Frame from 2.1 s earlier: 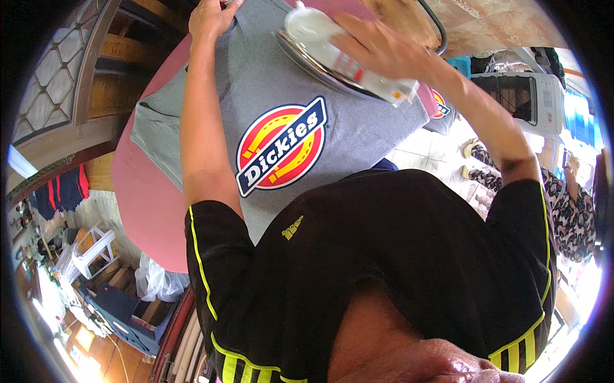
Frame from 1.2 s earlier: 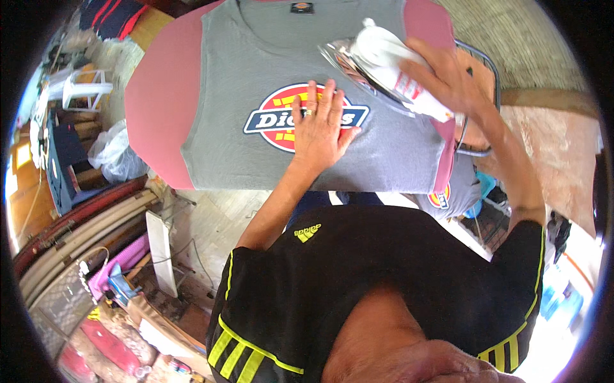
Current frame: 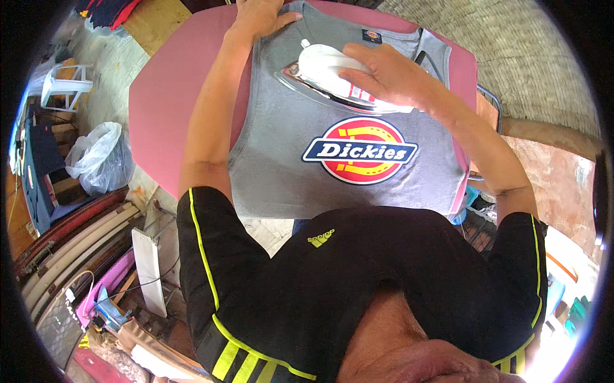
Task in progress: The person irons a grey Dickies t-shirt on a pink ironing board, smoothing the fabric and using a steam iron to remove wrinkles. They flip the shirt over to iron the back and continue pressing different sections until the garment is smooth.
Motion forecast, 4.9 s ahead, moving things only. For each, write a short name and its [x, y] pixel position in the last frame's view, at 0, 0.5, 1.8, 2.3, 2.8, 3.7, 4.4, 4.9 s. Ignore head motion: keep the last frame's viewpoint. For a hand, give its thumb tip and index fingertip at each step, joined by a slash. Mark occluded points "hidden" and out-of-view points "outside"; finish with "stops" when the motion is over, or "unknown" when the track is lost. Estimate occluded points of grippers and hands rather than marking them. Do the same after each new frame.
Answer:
white steam iron: [341, 80] [334, 51] [366, 65] [446, 106] [410, 98] [401, 96] [345, 64] [340, 51]
left hand: [293, 11]/outside outside/[269, 3] [321, 111]/[299, 84] [391, 145]/[372, 107] [396, 158]/[391, 131] [322, 86]/[307, 61] [294, 71]/[274, 49] [289, 72]/[271, 50]
right hand: [341, 73]/[345, 64] [330, 30]/[331, 16] [338, 39]/[321, 26] [451, 94]/[448, 87] [405, 83]/[409, 72] [400, 81]/[401, 70] [314, 7]/[329, 7] [307, 0]/[321, 1]

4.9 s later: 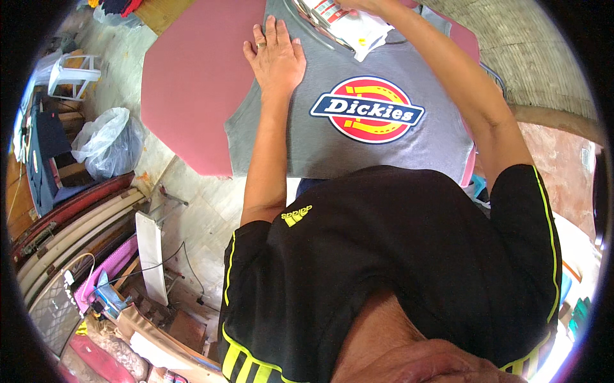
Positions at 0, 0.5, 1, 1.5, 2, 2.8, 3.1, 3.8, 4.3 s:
white steam iron: [343, 21] [469, 75] [412, 38] [439, 73] [490, 137] [494, 112] [497, 132] stops
grey Dickies tank top: [357, 94] [357, 94] [357, 94] [357, 94] [357, 94] [342, 95] [360, 108] [435, 232] [440, 243]
left hand: [296, 42]/[280, 22] [299, 41]/[284, 21] [381, 107]/[370, 73] [396, 150]/[394, 120] [336, 144]/[313, 122] [218, 154]/[209, 158] [219, 153]/[213, 142] [248, 234]/[244, 207] [425, 179]/[430, 173]
right hand: outside [475, 43]/[466, 42] [409, 9]/[409, 9] [437, 46]/[436, 42] [499, 119]/[495, 117] [512, 99]/[524, 92] [453, 161]/[461, 158] [497, 274]/[501, 269] [483, 274]/[485, 271]

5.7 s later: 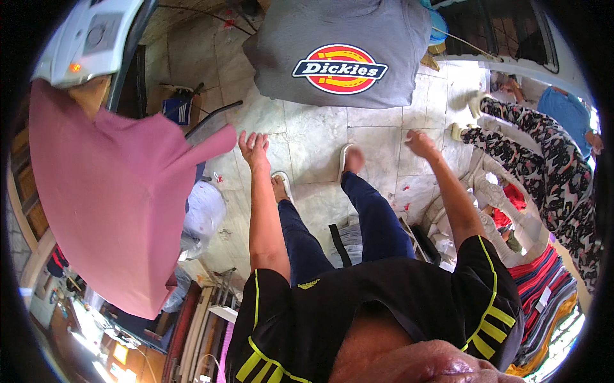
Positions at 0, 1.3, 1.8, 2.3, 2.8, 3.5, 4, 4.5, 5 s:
grey Dickies tank top: hidden [182, 241] [169, 228] [173, 233] [197, 216] [194, 315] outside [94, 372] [117, 264]
left hand: [261, 135]/[243, 131] [160, 247]/[159, 248] [141, 220]/[140, 222] [159, 227]/[159, 232] [187, 223]/[185, 222] [191, 368]/[186, 363] outside outside [150, 309]/[142, 305]
right hand: [403, 143]/[406, 137] [114, 242]/[93, 214] [112, 246]/[90, 217] [116, 247]/[92, 219] [116, 243]/[95, 217] [178, 318]/[175, 325] [104, 369]/[103, 368] unknown

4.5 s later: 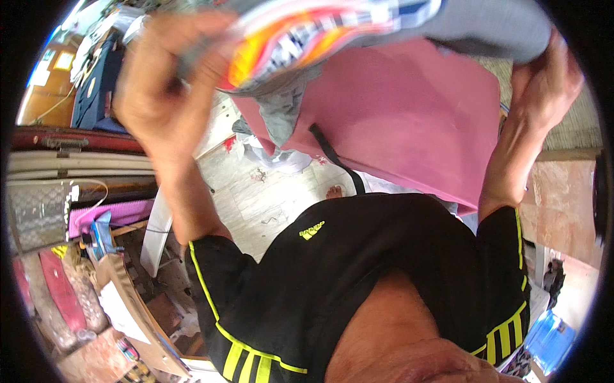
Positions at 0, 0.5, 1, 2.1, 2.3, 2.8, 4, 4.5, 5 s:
grey Dickies tank top: [365, 34] [344, 101] [366, 103] [398, 108] [412, 89] [357, 93] [191, 291] [205, 296] [212, 299]
left hand: [244, 41]/[239, 20] [329, 149]/[333, 139] [398, 178]/[404, 168] [370, 70]/[363, 59] [355, 38]/[351, 32] [422, 32]/outside unknown
right hand: [535, 57]/[540, 52] [419, 128]/[418, 121] [462, 74]/[464, 71] [431, 39]/[433, 36] [484, 38]/[486, 37] [434, 5]/outside [247, 227]/[216, 219] [211, 246]/[193, 240] [228, 128]/[224, 132]

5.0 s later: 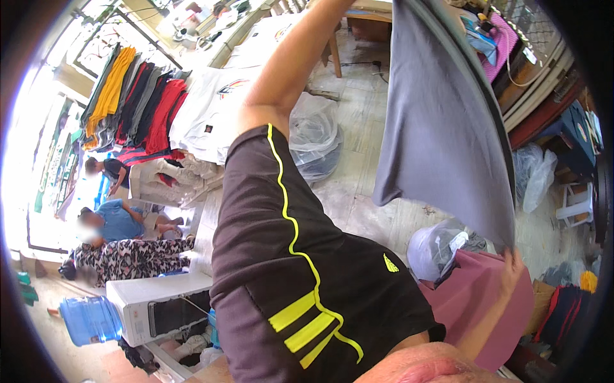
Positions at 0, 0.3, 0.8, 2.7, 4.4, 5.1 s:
grey Dickies tank top: [446, 134] [430, 178] [490, 85] [455, 370] [407, 355] [423, 365]
left hand: outside [377, 79]/[384, 80] outside outside [317, 377]/outside [465, 331]/[467, 316]

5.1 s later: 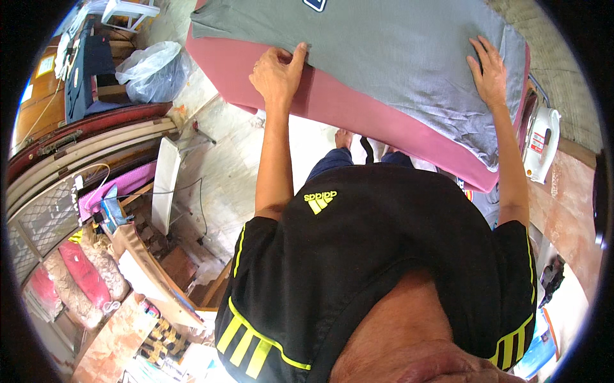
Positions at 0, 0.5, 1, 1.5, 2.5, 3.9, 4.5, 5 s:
grey Dickies tank top: [379, 53] [378, 41] [384, 44] [391, 52] [374, 27] [411, 47] [446, 69] [462, 78]
left hand: [301, 47]/[287, 59] [324, 62]/[313, 50] [307, 72]/[296, 62] [305, 72]/[302, 68] [273, 54]/[267, 49] [325, 33]/[324, 9] [509, 41]/[513, 46] [518, 45]/[518, 46]
right hand: [469, 56]/[472, 38] [472, 58]/[475, 41] [466, 68]/[472, 50] [473, 146]/[493, 130] [321, 75]/[309, 60] [433, 103]/[445, 80] [472, 160]/[491, 152] [480, 171]/[494, 159]

